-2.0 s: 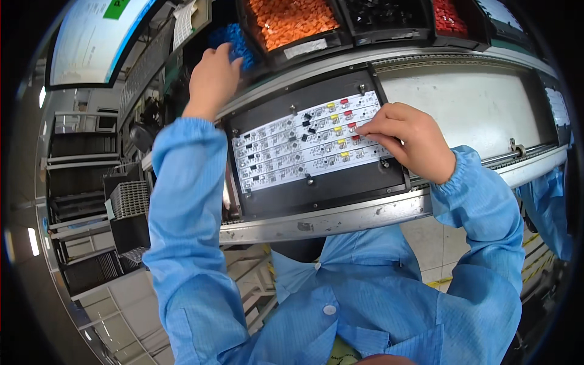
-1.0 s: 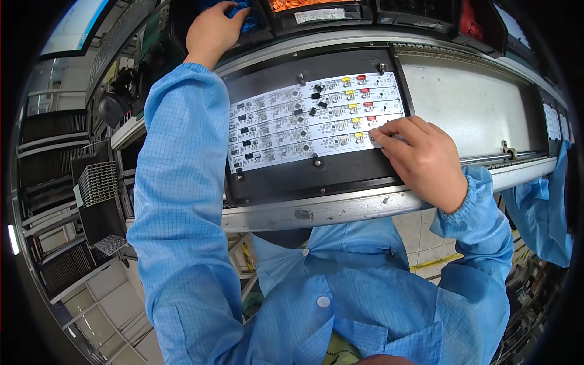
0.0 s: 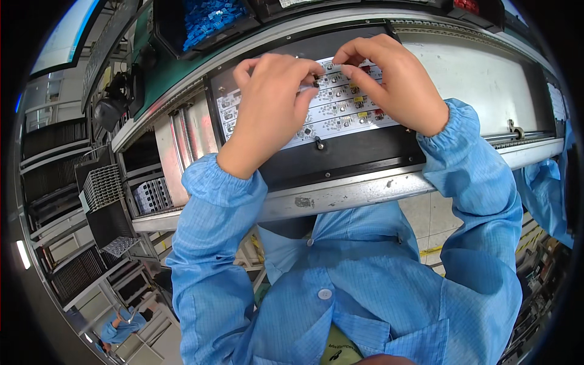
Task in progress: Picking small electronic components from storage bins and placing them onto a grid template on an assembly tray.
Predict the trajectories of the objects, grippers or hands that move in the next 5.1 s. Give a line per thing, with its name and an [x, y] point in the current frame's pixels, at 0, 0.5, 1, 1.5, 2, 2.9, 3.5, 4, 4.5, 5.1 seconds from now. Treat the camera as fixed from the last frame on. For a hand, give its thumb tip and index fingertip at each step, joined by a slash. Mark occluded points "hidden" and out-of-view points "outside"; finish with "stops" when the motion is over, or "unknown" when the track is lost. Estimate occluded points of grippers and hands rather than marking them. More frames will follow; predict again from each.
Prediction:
small black connector: [321, 76] [325, 65] [329, 56] [329, 58] [333, 59] hidden hidden hidden hidden hidden
left hand: [313, 89]/[316, 84] [315, 69]/[314, 66] [319, 75]/[313, 68] [308, 65]/[306, 56] [310, 66]/[310, 60] [312, 69]/[313, 59] [312, 70]/[314, 61] [313, 72]/[314, 62] [313, 72]/[314, 64] [316, 74]/[316, 67]
right hand: [349, 71]/[342, 57] [349, 61]/[349, 54] [343, 56]/[334, 45] [342, 57]/[335, 47] [346, 58]/[340, 49] [332, 78]/[331, 68] [334, 75]/[334, 65] [336, 74]/[336, 65] stops

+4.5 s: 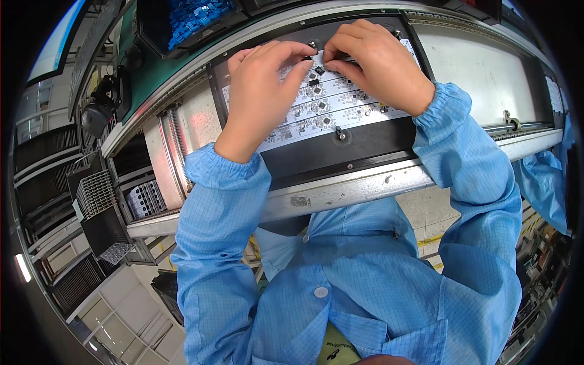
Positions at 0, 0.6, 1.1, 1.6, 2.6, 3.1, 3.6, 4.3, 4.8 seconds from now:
black assembly tray with white circuit boards: [326, 92] [326, 92] [326, 92] [342, 92] [343, 87] [306, 99] [319, 94] stops
small black connector: hidden hidden hidden hidden hidden [332, 65] [328, 68] [345, 63] [345, 63]
small black connector: [319, 70] [319, 70] [319, 70] [341, 71] hidden hidden hidden hidden [336, 84]
small black connector: [308, 58] [310, 60] [309, 60] hidden hidden hidden [302, 74] [291, 68] [288, 69]
left hand: [307, 65]/[308, 57] [311, 67]/[311, 59] [309, 67]/[310, 58] [331, 75]/[331, 68] [354, 62]/[363, 62] [273, 85]/[272, 80] [300, 79]/[296, 72] [292, 77]/[289, 65] [287, 78]/[282, 63]
right hand: [333, 66]/[334, 56] [335, 66]/[337, 56] [340, 52]/[342, 44] outside/[368, 16] [419, 8]/[406, 10] [384, 23]/[376, 20] [339, 70]/[336, 56] [345, 74]/[344, 66] [347, 82]/[343, 71]

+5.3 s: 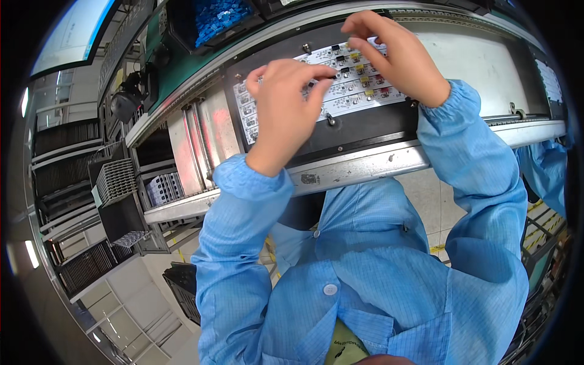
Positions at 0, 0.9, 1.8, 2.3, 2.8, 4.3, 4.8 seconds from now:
small black connector: [316, 69] [357, 80] [357, 80] [357, 80] [357, 80] hidden hidden
small black connector: [332, 77] [367, 82] [363, 97] [364, 97] [368, 99] hidden hidden
bunch of small blue connectors: hidden hidden hidden hidden [270, 62] [270, 36] [270, 36]
left hand: [323, 82]/[325, 75] [275, 40]/[276, 31] [220, 8]/[215, 4] [211, 4]/outside [282, 53]/[287, 46] [277, 65]/[277, 59] [285, 67]/[287, 65]
right hand: [353, 42]/[349, 30] [379, 86]/[372, 73] [375, 96]/[374, 88] [382, 100]/[376, 91] outside [316, 41]/[297, 43] [325, 41]/[312, 44]

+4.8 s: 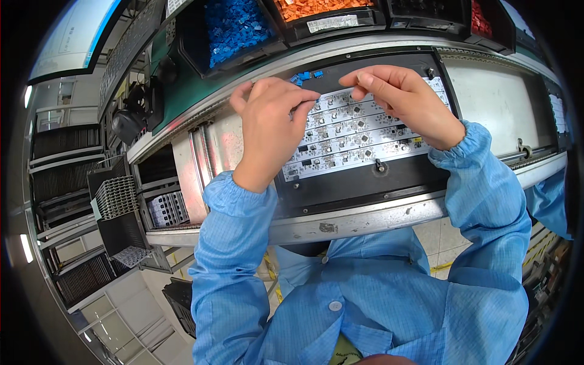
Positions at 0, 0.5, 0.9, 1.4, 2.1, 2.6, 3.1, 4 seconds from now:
small blue connector: hidden hidden hidden [300, 92] [315, 99] [323, 103] [327, 106] [328, 108]
small orange connector: hidden hidden [335, 92] [333, 95] [341, 94] [341, 94] [341, 94] [348, 92]
left hand: [309, 103]/[312, 101] [303, 108]/[308, 103] [297, 104]/[302, 96] [299, 99]/[302, 89] [313, 106]/[317, 101] [319, 108]/[321, 104] stops
right hand: [359, 83]/[342, 81] [353, 89]/[345, 83] [339, 91]/[337, 82] [340, 94]/[337, 88] [375, 87]/[357, 74] [375, 76]/[357, 80] [373, 76]/[352, 73] [364, 88]/[350, 93]

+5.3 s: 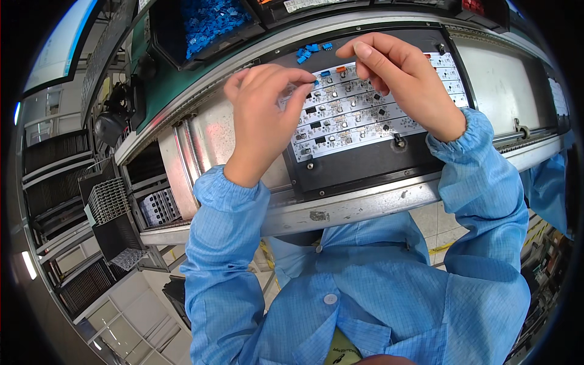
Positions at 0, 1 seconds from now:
left hand: [308, 89]/[309, 84] [326, 84]/[334, 77]
right hand: [358, 49]/[338, 53] [358, 55]/[345, 42]

